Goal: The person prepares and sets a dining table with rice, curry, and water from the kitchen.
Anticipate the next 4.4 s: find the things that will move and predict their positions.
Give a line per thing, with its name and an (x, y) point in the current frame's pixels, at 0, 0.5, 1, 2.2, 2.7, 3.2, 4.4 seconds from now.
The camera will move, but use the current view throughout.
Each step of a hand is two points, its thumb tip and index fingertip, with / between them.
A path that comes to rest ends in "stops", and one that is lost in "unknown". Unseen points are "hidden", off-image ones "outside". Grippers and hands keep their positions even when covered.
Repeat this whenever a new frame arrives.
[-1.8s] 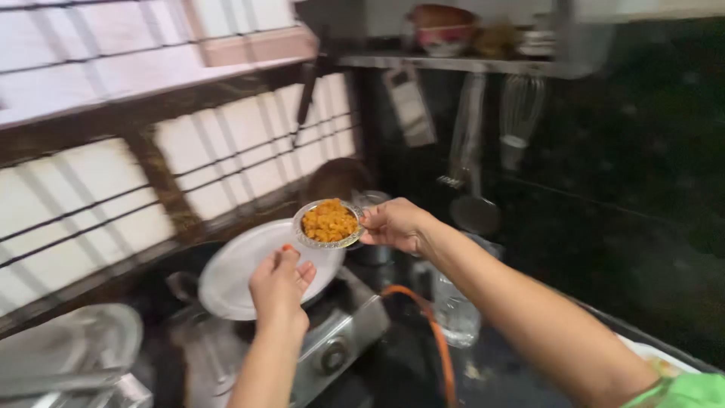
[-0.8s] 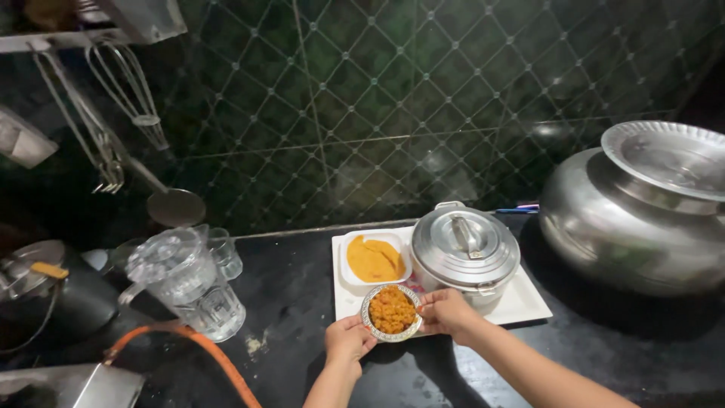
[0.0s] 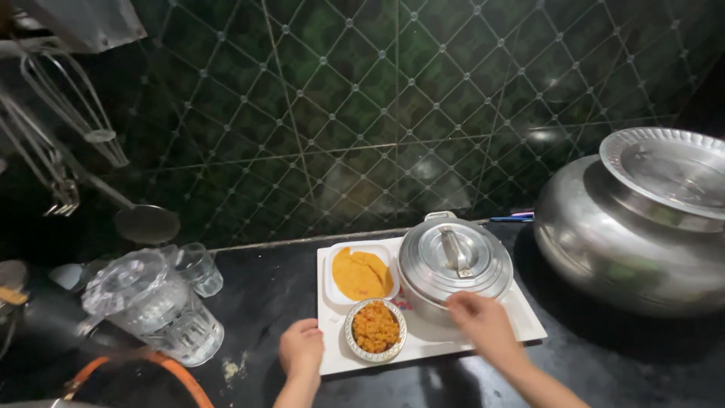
small steel dish of orange food: (375, 330) (374, 341) (366, 346) (576, 269) outside outside (706, 202)
white floral serving tray: (425, 323) (427, 335) (418, 338) (688, 315) outside outside outside
lidded steel casserole: (454, 266) (457, 277) (452, 279) outside outside outside outside
white square container of yellow chutney: (361, 273) (363, 279) (355, 283) (578, 182) outside outside outside
left hand: (317, 335)/(316, 323) (323, 329)/(323, 321) (315, 337)/(319, 328) (491, 234)/(477, 228) outside outside (650, 182)/(652, 184)
right hand: (457, 306)/(453, 303) (504, 276)/(507, 276) (507, 276)/(510, 276) outside outside outside outside

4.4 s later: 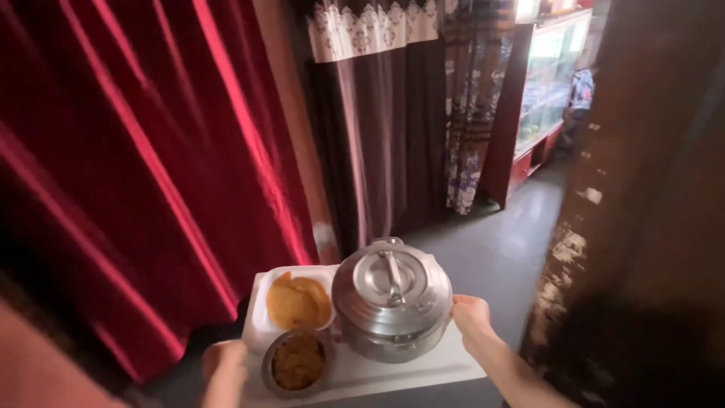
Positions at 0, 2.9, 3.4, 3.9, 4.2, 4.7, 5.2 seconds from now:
white floral serving tray: (351, 357) (589, 169) (609, 184) (587, 169) stops
lidded steel casserole: (392, 298) (605, 258) (627, 284) (638, 270) (647, 268) (608, 228) (546, 164)
white square container of yellow chutney: (297, 301) (536, 223) (555, 235) (546, 230) stops
right hand: (449, 310)/(444, 302) (649, 271)/(651, 273) (675, 303)/(677, 303) (690, 272)/(671, 278) (680, 273)/(677, 276) (640, 222)/(636, 226) (559, 162)/(562, 169)

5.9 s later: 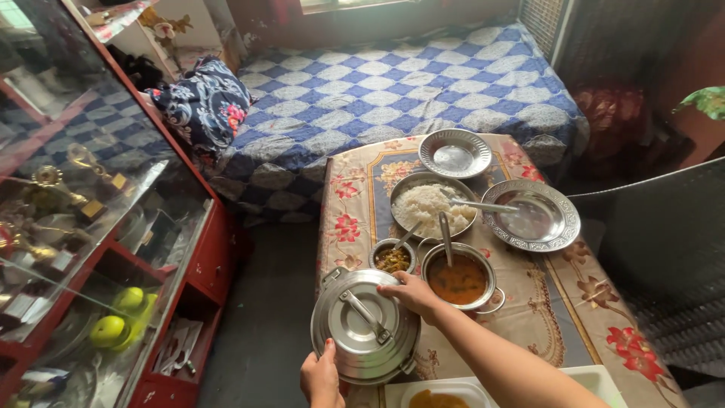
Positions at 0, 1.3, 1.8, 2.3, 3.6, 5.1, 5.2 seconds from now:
lidded steel casserole: (365, 324) (393, 255) (393, 255) (393, 255) (380, 299) (383, 227) (383, 227)
white square container of yellow chutney: (442, 398) (442, 398) (442, 398) (442, 398) (442, 398) (442, 398) (426, 361)
small steel bowl of vegetables with spoon: (392, 258) (405, 221) (403, 196) (519, 248) (529, 249) stops
left hand: (330, 339)/(335, 351) (384, 172)/(394, 190) (375, 154)/(395, 171) (488, 214)/(492, 230) (339, 324)/(311, 332) unknown
right hand: (379, 289)/(388, 278) (411, 221)/(410, 214) (409, 191)/(403, 191) (528, 237)/(517, 232) (422, 290)/(425, 272) (480, 383)/(481, 372) (467, 392)/(464, 376)

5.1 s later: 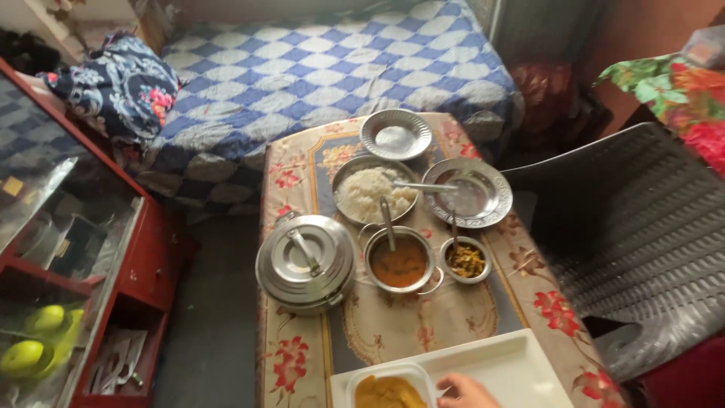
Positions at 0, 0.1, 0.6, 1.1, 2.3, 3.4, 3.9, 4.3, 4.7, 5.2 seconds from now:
small steel dish of orange food: hidden hidden hidden hidden hidden hidden outside outside (380, 339) (383, 304)
white square container of yellow chutney: (389, 390) (380, 391) (368, 382) (454, 332) (468, 255) (484, 262) stops
small steel bowl of vegetables with spoon: (464, 261) (464, 261) (464, 261) (464, 261) (419, 273) (437, 285) stops
right hand: (440, 397)/(440, 383) outside/(424, 390) (408, 395)/(403, 382) (494, 329)/(484, 318) (507, 233)/(500, 226) (543, 272)/(539, 267) outside outside (408, 337)/(400, 332) (418, 280)/(414, 282)

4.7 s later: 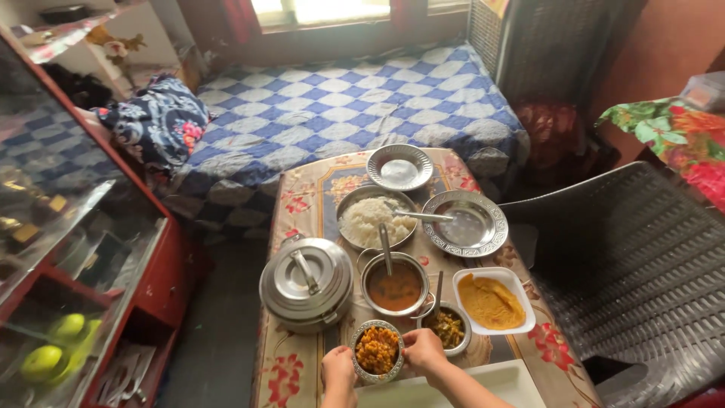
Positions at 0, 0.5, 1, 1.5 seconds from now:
small steel dish of orange food: (377, 350) (385, 318) stops
two-handled steel curry pot with ladle: (394, 286) (394, 286) (391, 249) (385, 236)
left hand: (349, 349)/(352, 346) (353, 303)/(348, 301) (373, 231)/(375, 243) (380, 227)/(378, 236)
right hand: (402, 348)/(395, 342) (417, 293)/(413, 295) (432, 243)/(428, 245) (433, 216)/(431, 212)

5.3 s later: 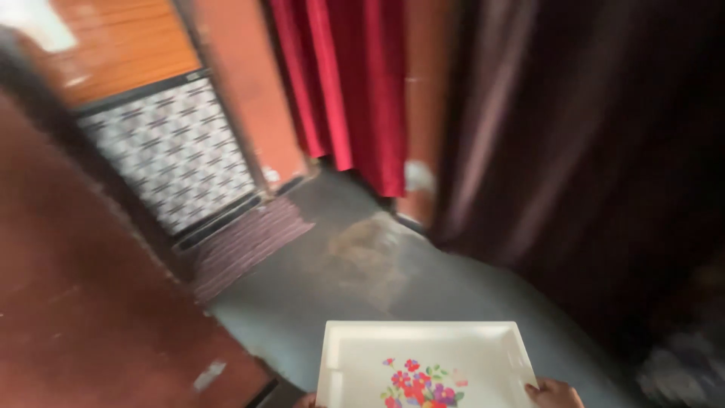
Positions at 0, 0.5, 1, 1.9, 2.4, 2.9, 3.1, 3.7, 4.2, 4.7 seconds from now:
white floral serving tray: (423, 372) (301, 293) (185, 319) outside outside outside outside outside outside outside
right hand: (526, 389)/(528, 383) (354, 235)/(357, 232) (213, 247)/(211, 245) outside outside outside outside outside outside outside

